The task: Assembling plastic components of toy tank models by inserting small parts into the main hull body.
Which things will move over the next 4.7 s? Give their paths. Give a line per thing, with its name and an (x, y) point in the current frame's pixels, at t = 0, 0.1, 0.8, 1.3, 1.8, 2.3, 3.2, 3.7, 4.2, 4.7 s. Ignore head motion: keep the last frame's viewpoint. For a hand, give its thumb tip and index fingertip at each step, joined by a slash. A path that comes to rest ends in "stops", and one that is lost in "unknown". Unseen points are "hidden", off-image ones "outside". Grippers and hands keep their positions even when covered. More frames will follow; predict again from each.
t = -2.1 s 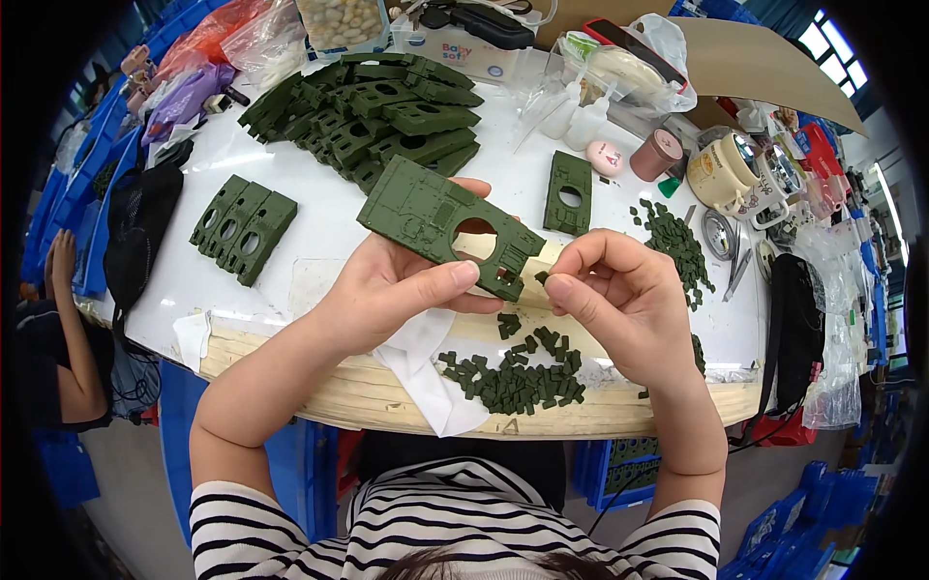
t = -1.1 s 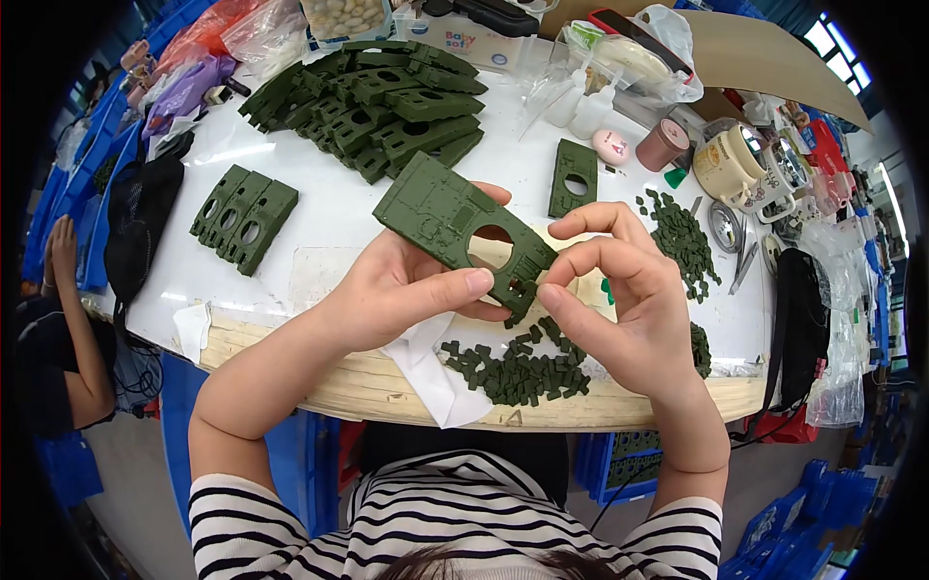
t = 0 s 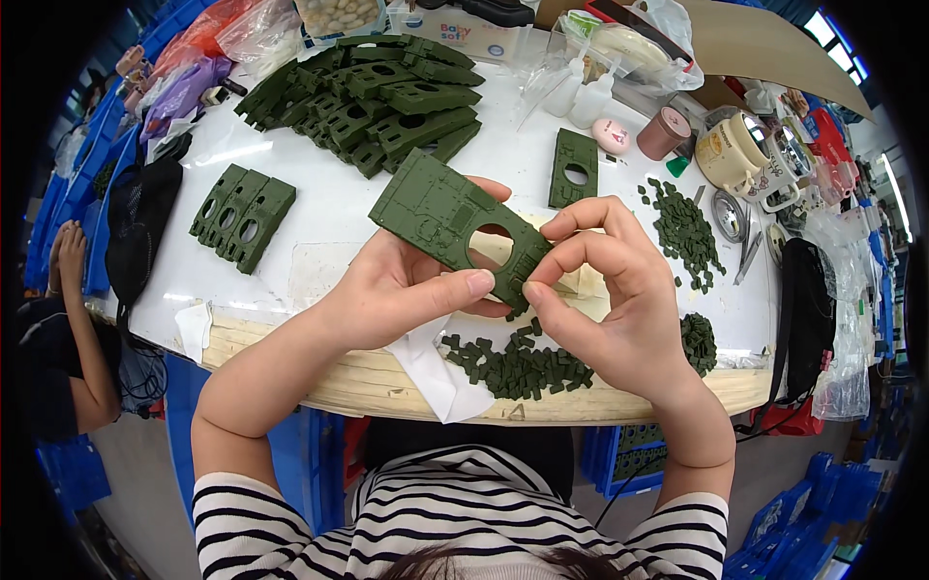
green toy tank hull: (458, 225) (458, 225) (457, 229) (419, 207) (417, 212) (412, 215) (379, 192) (289, 261) (280, 245) (280, 245)
small green hatch piece: (520, 290) (519, 290) (519, 289) (506, 253) (508, 258) (507, 262) hidden hidden hidden hidden
right hand: (535, 297)/(547, 285) (536, 298)/(548, 286) (538, 294)/(554, 284) (526, 294)/(525, 251) (538, 299)/(527, 262) (526, 288)/(536, 251) (586, 236)/(591, 214) (588, 222)/(586, 218) (584, 229)/(580, 227) (579, 233)/(579, 230)

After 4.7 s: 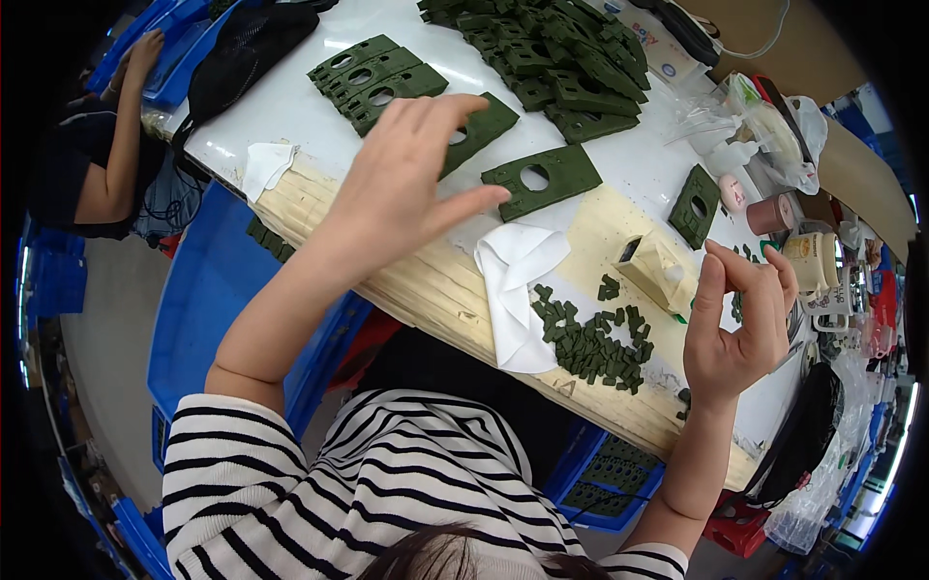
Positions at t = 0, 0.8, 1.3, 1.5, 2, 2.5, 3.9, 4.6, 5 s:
green toy tank hull: (543, 178) (497, 161) (493, 152) (486, 153) (495, 147) stops
green toy tank hull: (399, 91) (399, 91) (399, 91) (399, 91) (399, 91) (399, 92) (665, 182) (671, 215) (672, 247)
small rounded green hatch piece: hidden hidden hidden hidden hidden hidden (741, 249) (767, 246) (717, 257)
left hand: (486, 189)/(486, 105) (480, 202)/(467, 158) (480, 192)/(465, 147) (463, 167)/(434, 120) (494, 184)/(478, 129) (387, 118)/(376, 99) (649, 192)/(648, 138) (647, 265)/(668, 173) (633, 297)/(670, 204)
right hand: (709, 253)/(712, 250) (706, 256)/(708, 253) (706, 255)/(708, 252) (709, 257)/(709, 253) (702, 258)/(705, 253) (704, 259)/(707, 254) (745, 259)/(749, 258) (773, 258)/(776, 238) (720, 273)/(721, 264)

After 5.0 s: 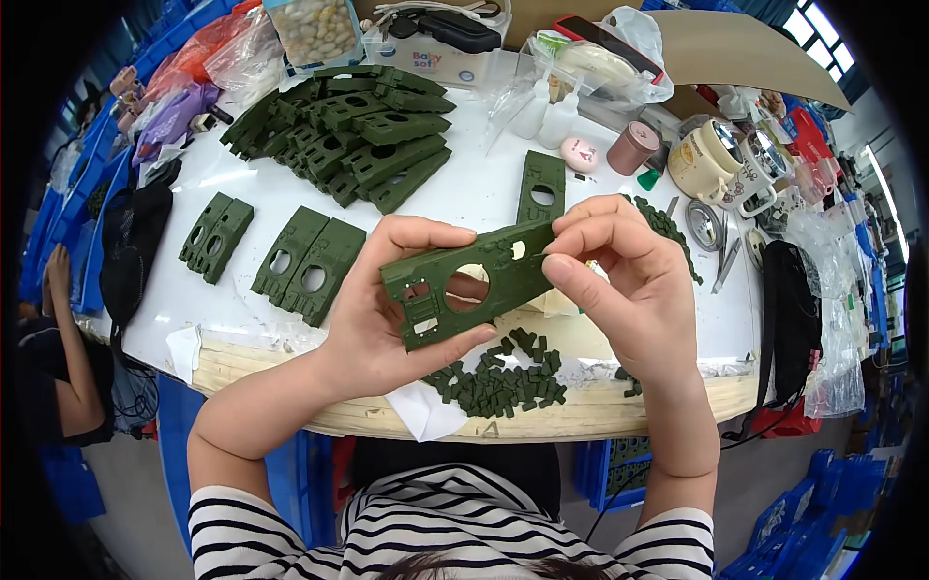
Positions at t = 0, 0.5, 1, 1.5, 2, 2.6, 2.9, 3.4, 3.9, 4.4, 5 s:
green toy tank hull: (479, 283) (477, 295) (477, 298) (481, 294) (484, 295) (492, 278) (466, 268) (449, 273) (426, 290) (442, 295) (442, 294)
small rounded green hatch piece: (541, 257) (528, 262) (524, 264) (517, 267) (522, 268) hidden hidden hidden hidden hidden hidden
small green hatch piece: hidden hidden hidden hidden hidden hidden hidden (554, 368) (574, 323) (538, 245) (524, 248)
left hand: (481, 340)/(464, 240) (483, 351)/(471, 252) (483, 353)/(472, 258) (481, 346)/(471, 262) (478, 348)/(471, 260) (452, 322)/(444, 215) (444, 306)/(441, 197) (453, 310)/(458, 207) (441, 317)/(450, 229) (441, 295)/(477, 213) (451, 295)/(470, 203)
right hand: (550, 271)/(552, 259) (539, 274)/(541, 267) (538, 275)/(541, 270) (532, 276)/(546, 269) (536, 278)/(552, 275) (630, 310)/(639, 302) (585, 353)/(588, 343) (563, 373)/(566, 361) (584, 341)/(593, 340) (553, 258)/(548, 231) (537, 251)/(530, 225)

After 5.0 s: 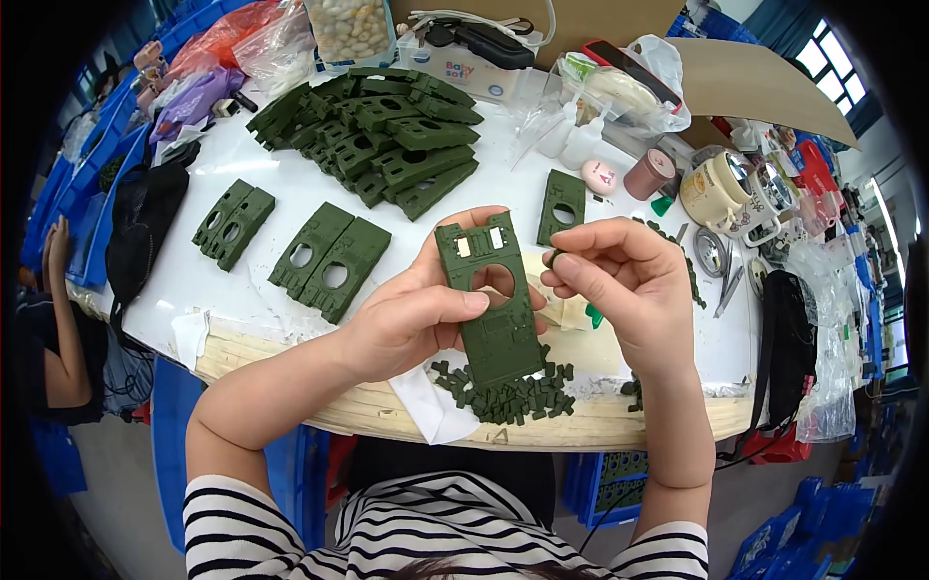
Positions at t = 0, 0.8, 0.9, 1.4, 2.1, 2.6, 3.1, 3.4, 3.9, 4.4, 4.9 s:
green toy tank hull: (491, 297) (508, 325) (511, 326) (510, 327) (499, 329) (497, 329) (497, 328) (510, 339) (503, 340) (502, 337) (498, 318)
small green hatch piece: (553, 261) (550, 271) (545, 282) (526, 305) (502, 308) (499, 308) (497, 311) hidden hidden hidden hidden
small green hatch piece: (638, 329) (638, 329) (638, 329) (638, 329) (638, 329) (638, 329) (638, 329) (638, 329) (638, 329) (625, 334) (642, 300)
left hand: (486, 300)/(500, 214) (505, 339)/(519, 235) (509, 342)/(521, 234) (510, 343)/(517, 239) (513, 347)/(521, 249) (515, 347)/(518, 247) (511, 353)/(516, 254) (508, 355)/(522, 250) (508, 357)/(519, 247) (500, 351)/(524, 244) (492, 324)/(517, 230)
right hand: (566, 265)/(560, 240) (564, 274)/(553, 256) (559, 292)/(551, 265) (543, 315)/(547, 299) (517, 324)/(527, 312) (516, 323)/(530, 311) (515, 320)/(530, 315) (548, 294)/(564, 284) (654, 319)/(661, 316) (635, 336)/(639, 334) (650, 302)/(657, 297)

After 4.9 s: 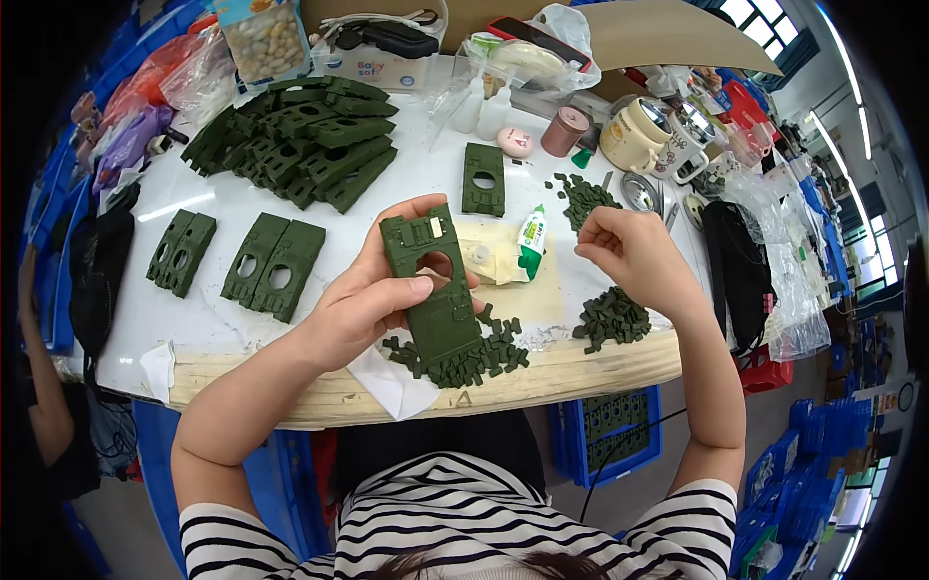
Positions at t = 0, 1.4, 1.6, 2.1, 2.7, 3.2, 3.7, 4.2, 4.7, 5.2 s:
green toy tank hull: (434, 283) (440, 290) (436, 288) (415, 258) (399, 246) (374, 204) (397, 213) (399, 222) (404, 230) (404, 231)
small green hatch piece: (576, 248) (478, 222) (475, 219) (482, 199) (475, 239) (456, 246) (487, 202) (465, 240) (462, 252) (461, 255)
left hand: (427, 286)/(439, 201) (439, 289)/(452, 213) (437, 282)/(448, 210) (370, 196)/(444, 215) (320, 171)/(425, 200) (413, 237)/(388, 159) (420, 244)/(411, 170) (427, 252)/(417, 180) (431, 262)/(429, 191) (435, 268)/(431, 190)
right hand: (585, 248)/(591, 243) (483, 220)/(484, 214) (488, 222)/(478, 207) (498, 198)/(483, 192) (488, 235)/(482, 233) (476, 238)/(468, 228) (501, 211)/(495, 191) (486, 249)/(487, 239) (482, 258)/(483, 251) (481, 259)/(487, 249)

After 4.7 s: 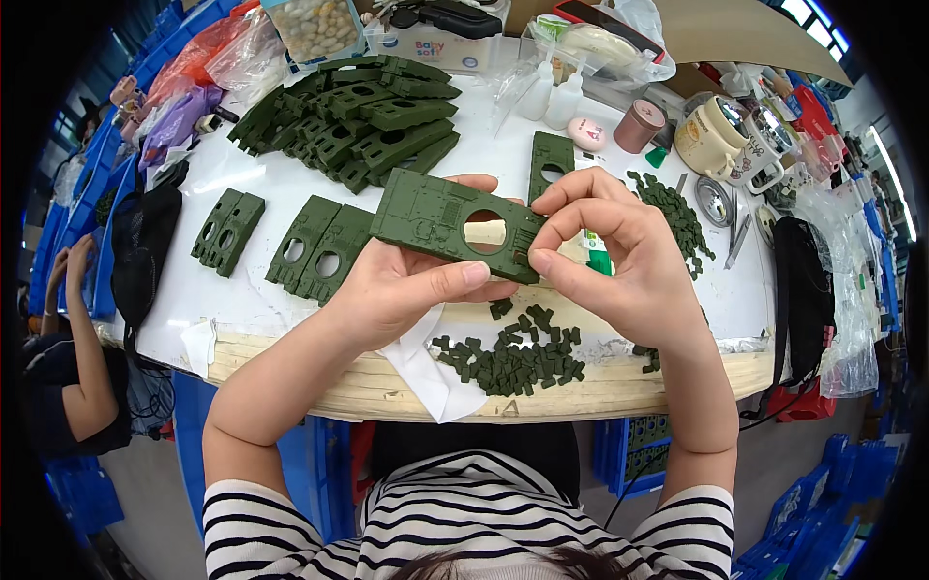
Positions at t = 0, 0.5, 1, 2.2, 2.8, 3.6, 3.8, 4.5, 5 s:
green toy tank hull: (459, 226) (458, 228) (460, 229) (448, 221) (453, 231) (218, 260) (234, 261) (281, 228) (280, 233)
left hand: (487, 266)/(489, 183) (490, 273)/(491, 182) (490, 276)/(492, 187) (477, 271)/(469, 160) (476, 283)/(473, 161) (195, 263)/(217, 230) (214, 263)/(240, 238) (263, 230)/(264, 217) (237, 252)/(223, 246)
right hand: (543, 264)/(546, 256) (543, 265)/(550, 254) (543, 266)/(552, 257) (540, 267)/(541, 244) (579, 223)/(584, 212) (594, 203)/(600, 199) (593, 204)/(597, 198) (575, 221)/(577, 214) (577, 221)/(579, 214)

